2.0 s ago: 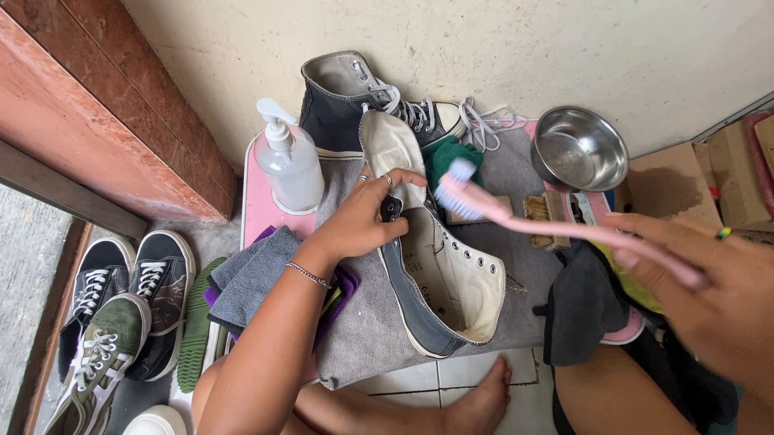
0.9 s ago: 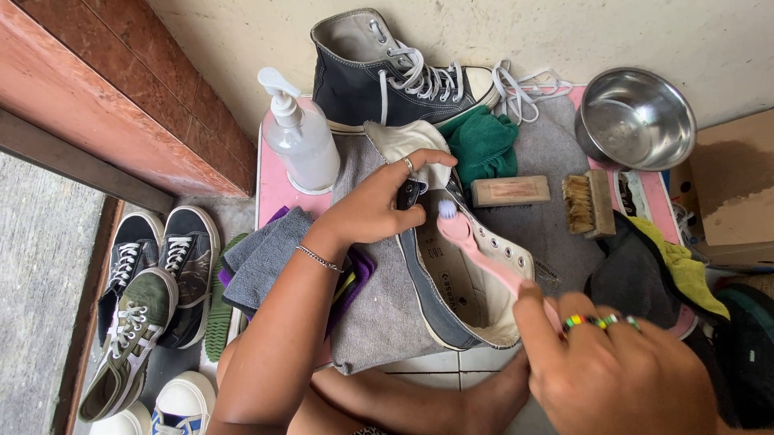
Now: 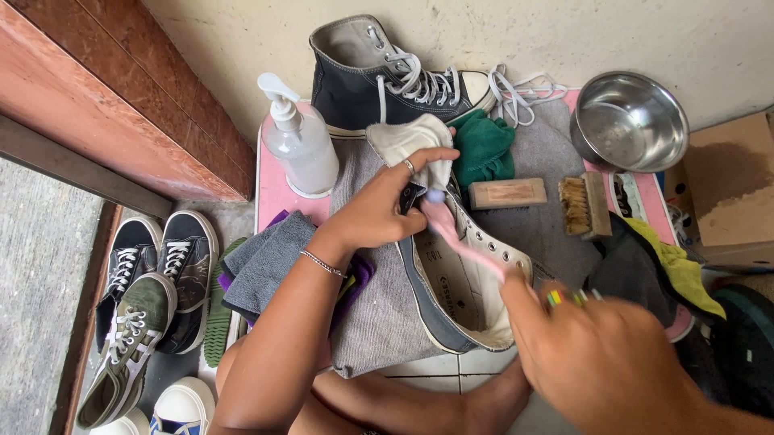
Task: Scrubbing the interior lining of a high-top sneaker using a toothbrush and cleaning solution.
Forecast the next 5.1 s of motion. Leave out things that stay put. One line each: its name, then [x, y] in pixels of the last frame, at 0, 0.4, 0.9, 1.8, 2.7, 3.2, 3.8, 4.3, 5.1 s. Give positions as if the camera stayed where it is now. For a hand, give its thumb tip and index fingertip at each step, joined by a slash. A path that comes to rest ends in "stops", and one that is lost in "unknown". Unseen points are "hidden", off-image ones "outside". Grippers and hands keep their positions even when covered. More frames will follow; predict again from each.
pink long-handled brush: [479, 259] [471, 261] [497, 315] [477, 252] [486, 315] [466, 269] [498, 312] [478, 259] [459, 256]
right hand: [536, 299]/[519, 281] [535, 300]/[512, 282] [529, 378]/[533, 360] [521, 291]/[505, 274] [547, 375]/[525, 332] [519, 299]/[499, 285] [566, 354]/[542, 343] [535, 310]/[516, 283] [503, 286]/[493, 285]

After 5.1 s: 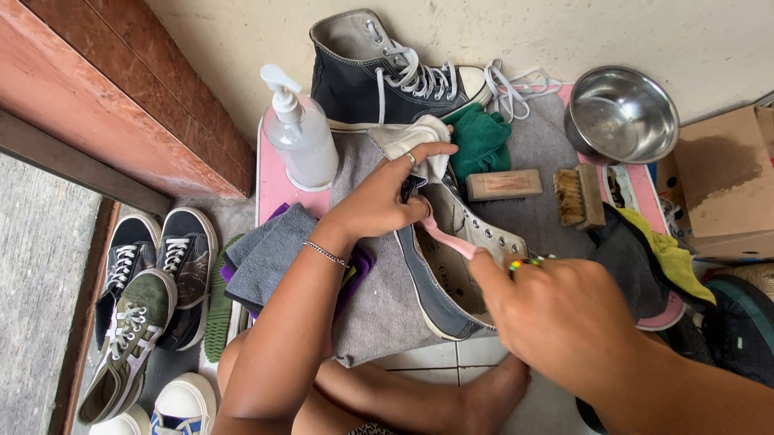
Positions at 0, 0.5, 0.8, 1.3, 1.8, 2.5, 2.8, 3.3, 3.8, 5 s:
pink long-handled brush: [457, 244] [478, 260] [469, 237] [471, 231] [476, 245] [476, 262] [471, 281] [472, 224] [479, 240] [490, 223]
left hand: [415, 208]/[456, 152] [413, 207]/[453, 149] [410, 207]/[456, 152] [410, 207]/[458, 179] [407, 208]/[449, 172] [410, 212]/[452, 169] stops
right hand: [500, 272]/[491, 270] [547, 291]/[521, 280] [521, 281]/[500, 260] [532, 286]/[486, 242] [521, 296]/[498, 254] [517, 298]/[507, 270] [508, 380]/[502, 292] [534, 270]/[515, 243] [540, 295]/[528, 257] [551, 258]/[547, 250]

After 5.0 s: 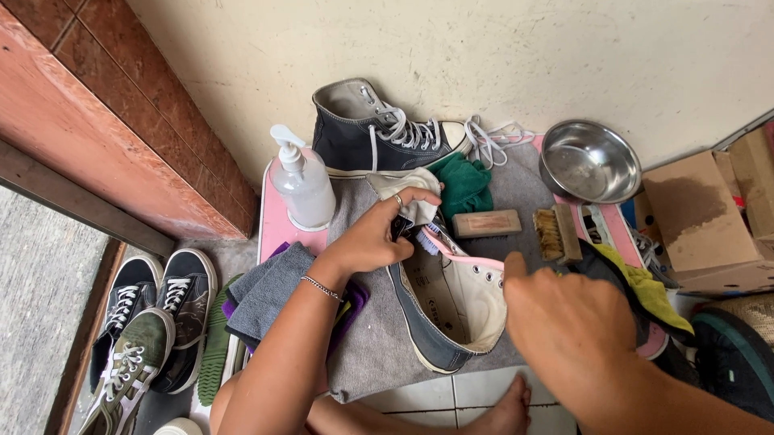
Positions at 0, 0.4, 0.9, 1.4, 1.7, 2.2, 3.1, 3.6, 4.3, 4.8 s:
pink long-handled brush: [474, 260] [471, 254] [478, 258] [483, 265] [473, 297] [480, 280] [460, 276] [477, 255] [490, 262] [466, 276]
right hand: [530, 291]/[527, 284] [539, 263]/[536, 279] [525, 263]/[533, 266] [530, 286]/[531, 269] [520, 295]/[543, 312] [565, 303]/[547, 301] [527, 286]/[510, 299] [544, 252]/[558, 288] [548, 264]/[568, 284] [536, 302]/[525, 314]

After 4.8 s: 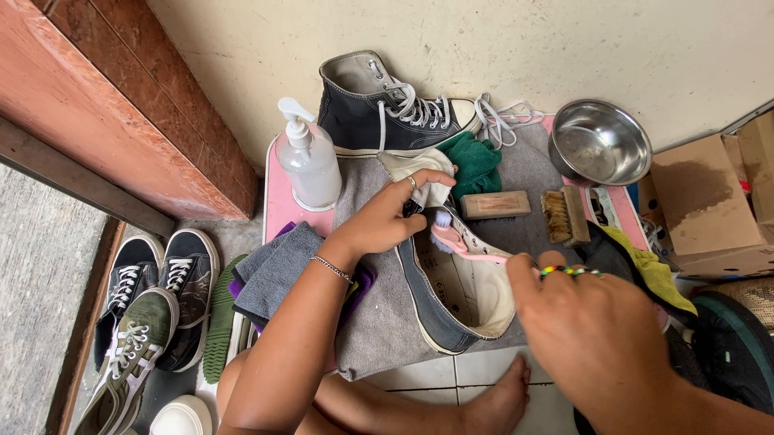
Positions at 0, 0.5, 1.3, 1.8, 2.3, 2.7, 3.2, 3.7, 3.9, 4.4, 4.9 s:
pink long-handled brush: [479, 256] [479, 250] [493, 301] [484, 291] [476, 257] [476, 248] [476, 249] [480, 251] [480, 246] [485, 251] [489, 251]
left hand: [416, 221]/[451, 185] [419, 222]/[454, 187] [404, 225]/[453, 185] [410, 222]/[453, 185] [417, 223]/[452, 187] [421, 222]/[453, 187] [427, 218]/[452, 187] [423, 224]/[452, 187] [414, 226]/[456, 185] [405, 229]/[459, 193] [420, 181]/[390, 112]
right hand: [550, 283]/[539, 295] [507, 271]/[524, 265] [516, 331]/[521, 324] [514, 328]/[520, 312] [512, 284]/[525, 269] [516, 274]/[509, 249] [523, 268]/[527, 261] [534, 266]/[539, 274] [552, 282]/[541, 274] [553, 264]/[564, 285] [531, 276]/[530, 261]

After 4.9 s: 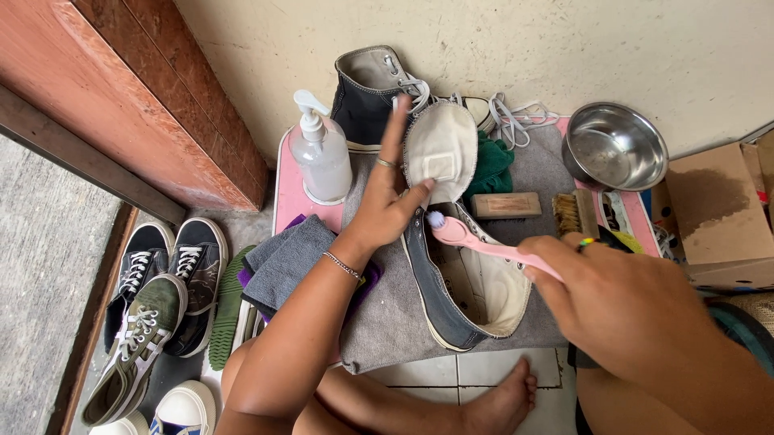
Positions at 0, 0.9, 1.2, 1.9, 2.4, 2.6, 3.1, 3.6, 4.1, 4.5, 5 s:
pink long-handled brush: [498, 250] [503, 219] [520, 203] [597, 150] [596, 152] [549, 215] [552, 187] [556, 182] [531, 193] [538, 174] [629, 124]
left hand: [431, 177]/[404, 106] [420, 154]/[452, 150] [415, 158]/[463, 150] [426, 179]/[427, 180] [417, 159]/[427, 167] [414, 155]/[424, 165] [420, 164]/[447, 169] [419, 164]/[449, 165] [417, 164]/[428, 189] [418, 168]/[451, 166] [415, 158]/[446, 154]
right hand: [540, 277]/[539, 262] [590, 248]/[563, 231] [564, 233]/[560, 204] [633, 188]/[636, 170] [631, 189]/[632, 177] [589, 241]/[589, 221] [589, 218]/[596, 201] [589, 215]/[595, 194] [567, 216]/[569, 196] [570, 215]/[573, 191] [646, 169]/[662, 144]

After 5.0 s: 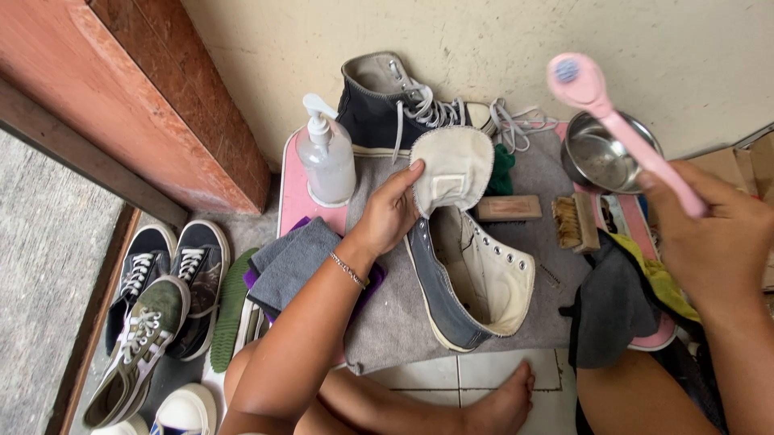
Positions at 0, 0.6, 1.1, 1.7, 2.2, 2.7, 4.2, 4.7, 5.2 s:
pink long-handled brush: [626, 133] [648, 177] [625, 177] [627, 181] [649, 178] [630, 189] [695, 159] [689, 165] [684, 160]
left hand: [420, 165]/[450, 160] [427, 171]/[426, 198] [426, 170]/[424, 194] [426, 170]/[426, 192] [426, 169]/[424, 193] [426, 170]/[425, 192] [441, 178]/[447, 202] [440, 180]/[425, 210] [437, 182]/[423, 211]
right hand: [644, 177]/[659, 153] [676, 205]/[678, 196] [648, 200]/[650, 193] [654, 202]/[652, 197] [667, 203]/[652, 204] [644, 218]/[642, 209] [685, 197]/[666, 189] [680, 198]/[664, 195] [693, 203]/[700, 181]

